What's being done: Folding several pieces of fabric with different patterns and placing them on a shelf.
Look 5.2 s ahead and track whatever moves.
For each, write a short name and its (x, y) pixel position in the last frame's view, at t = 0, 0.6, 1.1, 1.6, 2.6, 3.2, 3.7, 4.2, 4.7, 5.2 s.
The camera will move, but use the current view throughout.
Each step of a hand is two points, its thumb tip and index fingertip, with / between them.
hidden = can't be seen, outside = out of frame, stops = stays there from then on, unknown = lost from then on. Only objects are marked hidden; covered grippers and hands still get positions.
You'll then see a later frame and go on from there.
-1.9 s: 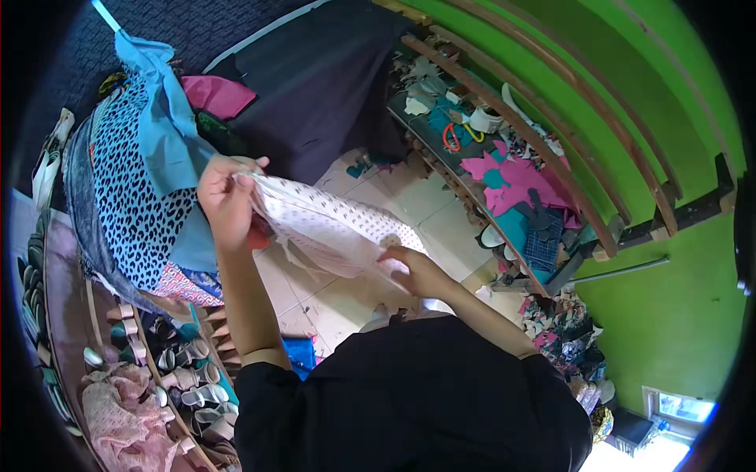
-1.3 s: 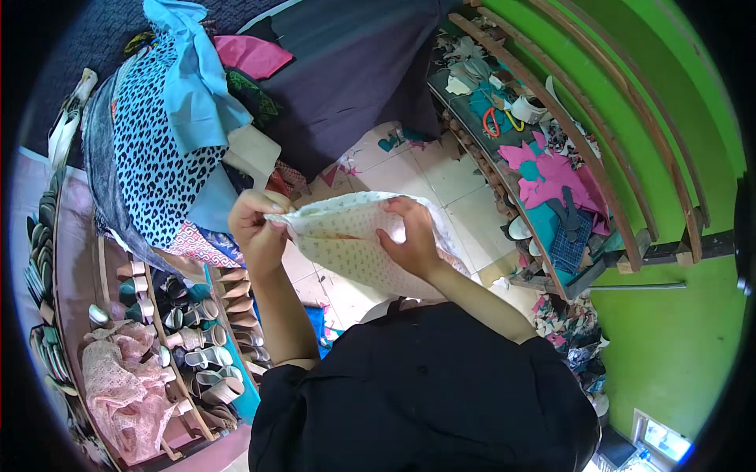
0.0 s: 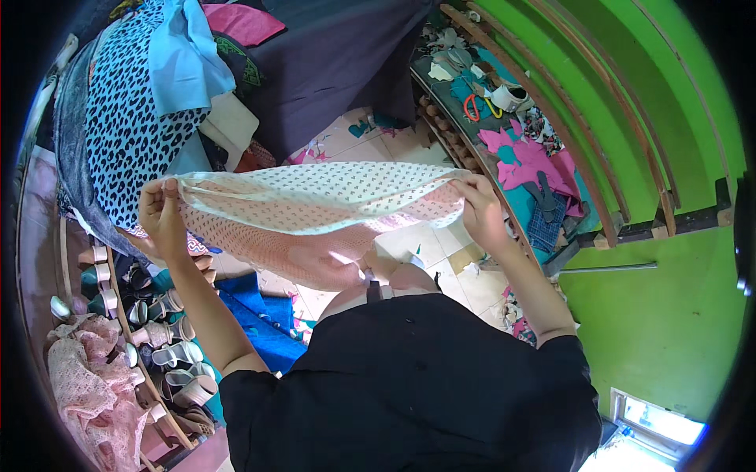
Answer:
pale pink fabric with small bow print: (310, 222) (299, 218) (306, 223) (303, 214) (358, 181) (373, 113) (350, 63) outside outside outside
left hand: (170, 181)/(169, 183) (153, 154)/(156, 156) (163, 170)/(166, 175) (156, 221)/(159, 224) (172, 243)/(163, 226) (168, 93)/(156, 100) (176, 25)/(187, 30) outside outside outside
right hand: (466, 200)/(454, 186) (430, 247)/(427, 227) (453, 234)/(452, 228) (474, 173)/(466, 162) (484, 25)/(469, 14) outside outside outside outside outside

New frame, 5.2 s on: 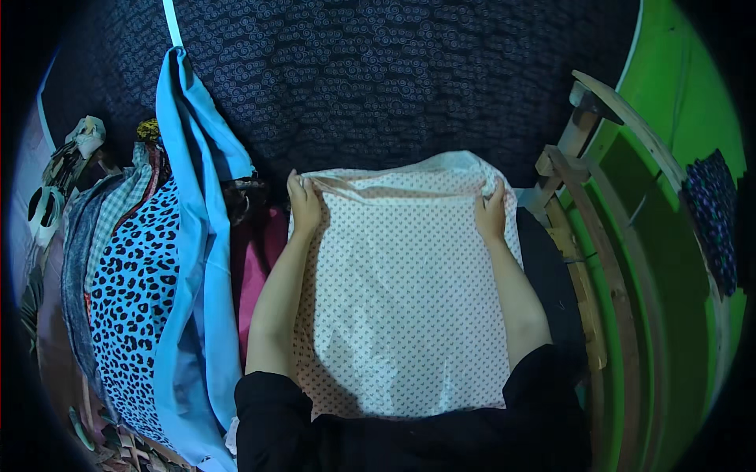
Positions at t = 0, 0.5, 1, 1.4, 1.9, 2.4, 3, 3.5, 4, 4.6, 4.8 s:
pale pink fabric with small bow print: (404, 289) (396, 322) (366, 368) (367, 365) (387, 361) (391, 362) (403, 338) (399, 352) (400, 350) (403, 352) (404, 346)
left hand: (307, 180)/(301, 173) (287, 194)/(287, 190) (255, 441)/(238, 434) (277, 438)/(252, 431) (340, 471)/(339, 467) (434, 457)/(435, 443) (383, 441)/(377, 429) (325, 418)/(323, 413) (330, 415)/(317, 421) (333, 431)/(329, 423) (333, 430)/(332, 426)
right hand: (479, 194)/(499, 176) (466, 210)/(476, 190) (414, 365)/(411, 347) (368, 420)/(363, 411) (309, 354)/(301, 349) (462, 300)/(476, 273) (508, 295)/(526, 270) (487, 312)/(490, 297) (482, 305)/(494, 278) (488, 403)/(513, 394) (457, 411)/(475, 396)

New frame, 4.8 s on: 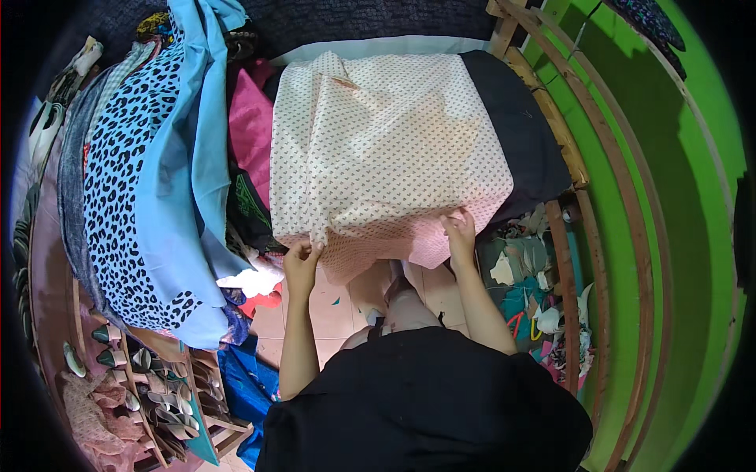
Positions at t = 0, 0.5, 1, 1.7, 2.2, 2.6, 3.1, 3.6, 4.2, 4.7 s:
pale pink fabric with small bow print: (387, 163) (388, 161) (389, 154) (389, 154) (389, 154) (388, 167) (384, 172) (389, 191) (406, 282) (421, 278)
left hand: (319, 245)/(319, 244) (319, 244)/(319, 242) (365, 178)/(360, 151) (349, 159)/(345, 138) (299, 258)/(269, 245) (329, 278)/(321, 268) (342, 290)/(333, 284) (335, 328)/(331, 322) (318, 368)/(301, 347) (250, 302)/(246, 284)
right hand: (447, 220)/(464, 209) (470, 218)/(471, 215) (444, 173)/(453, 151) (424, 154)/(431, 131) (471, 233)/(502, 217) (461, 256)/(464, 251) (448, 249)/(474, 238) (440, 284)/(445, 274) (498, 344)/(513, 323) (577, 274)/(574, 268)

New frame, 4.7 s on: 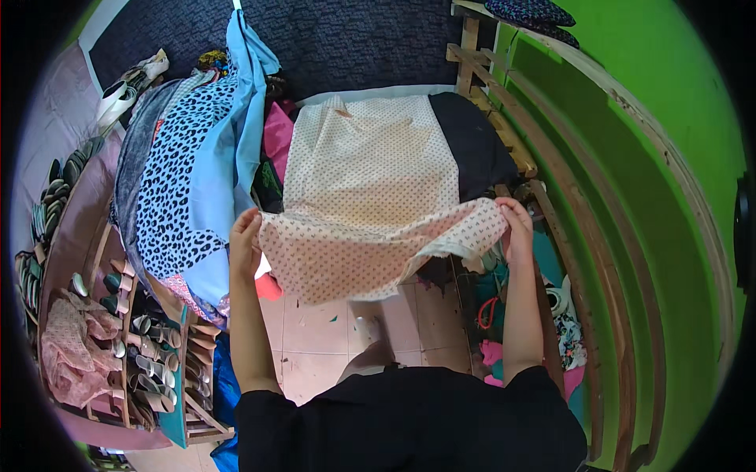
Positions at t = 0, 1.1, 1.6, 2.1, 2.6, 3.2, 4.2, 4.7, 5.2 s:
pale pink fabric with small bow print: (372, 206) (372, 135) (368, 128) (372, 134) (380, 148) (380, 146) (379, 154) (380, 140) (377, 66)
left hand: (257, 218)/(258, 209) (313, 90)/(307, 86) (306, 120)/(296, 118) (303, 150)/(297, 156) (301, 172)/(289, 174) (319, 116)/(312, 116) (315, 120)/(296, 127) (303, 112)/(300, 119) (297, 41)/(300, 45)
right hand: (503, 207)/(498, 201) (429, 74)/(440, 75) (433, 124)/(442, 114) (443, 143)/(446, 144) (469, 173)/(477, 163) (423, 135)/(425, 124) (448, 125)/(455, 131) (452, 100)/(450, 103) (455, 34)/(452, 35)

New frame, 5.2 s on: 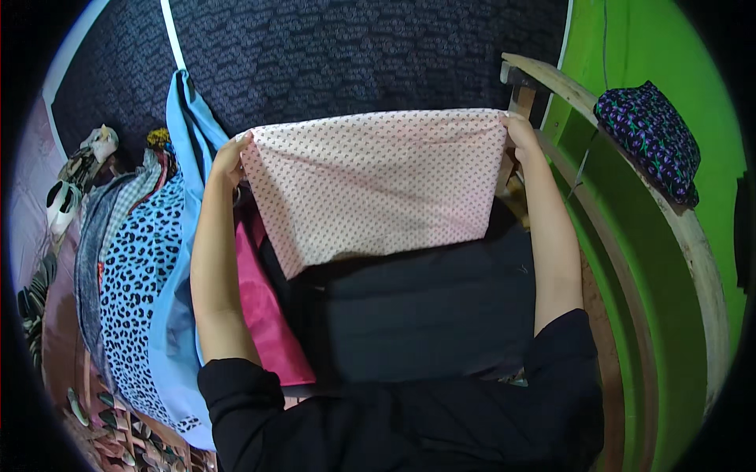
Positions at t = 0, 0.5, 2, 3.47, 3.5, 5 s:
pale pink fabric with small bow print: (378, 186) (388, 246) (389, 297) (357, 305) (357, 306) (382, 304)
left hand: (250, 133)/(255, 136) (262, 285)/(267, 276) (349, 311)/(336, 287) (368, 316)/(350, 299) (369, 321)/(346, 299) (409, 321)/(392, 295)
right hand: (498, 116)/(491, 115) (516, 272)/(517, 266) (483, 282)/(497, 261) (367, 350)/(368, 341) (369, 350)/(370, 342) (449, 302)/(457, 307)

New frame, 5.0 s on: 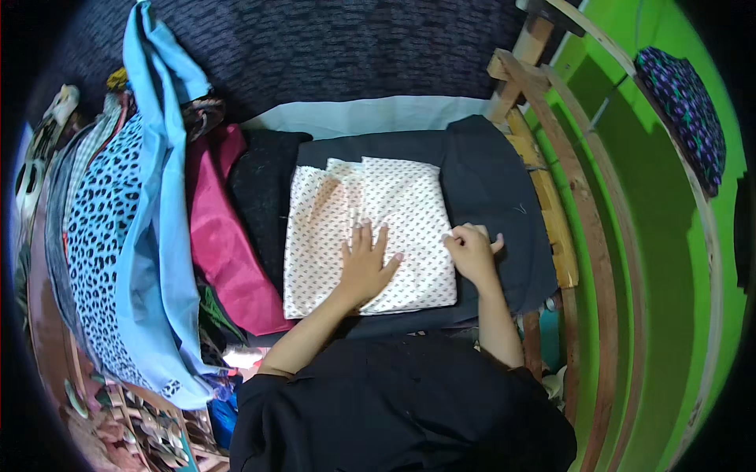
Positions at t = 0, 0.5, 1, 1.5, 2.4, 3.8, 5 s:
pale pink fabric with small bow print: (369, 236) (407, 237) (369, 236) (363, 238) (381, 226) (688, 122) (701, 109)
left hand: (399, 258)/(380, 226) (379, 224)/(390, 222) (349, 277)/(344, 249) (363, 290)/(356, 260) (354, 215)/(351, 206) (637, 83)/(640, 51) (382, 275)/(396, 263)
right hand: (444, 238)/(453, 245) (402, 207)/(410, 207) (372, 254)/(373, 226) (372, 292)/(363, 273) (415, 199)/(414, 182) (716, 152)/(725, 155) (732, 236)/(735, 186)

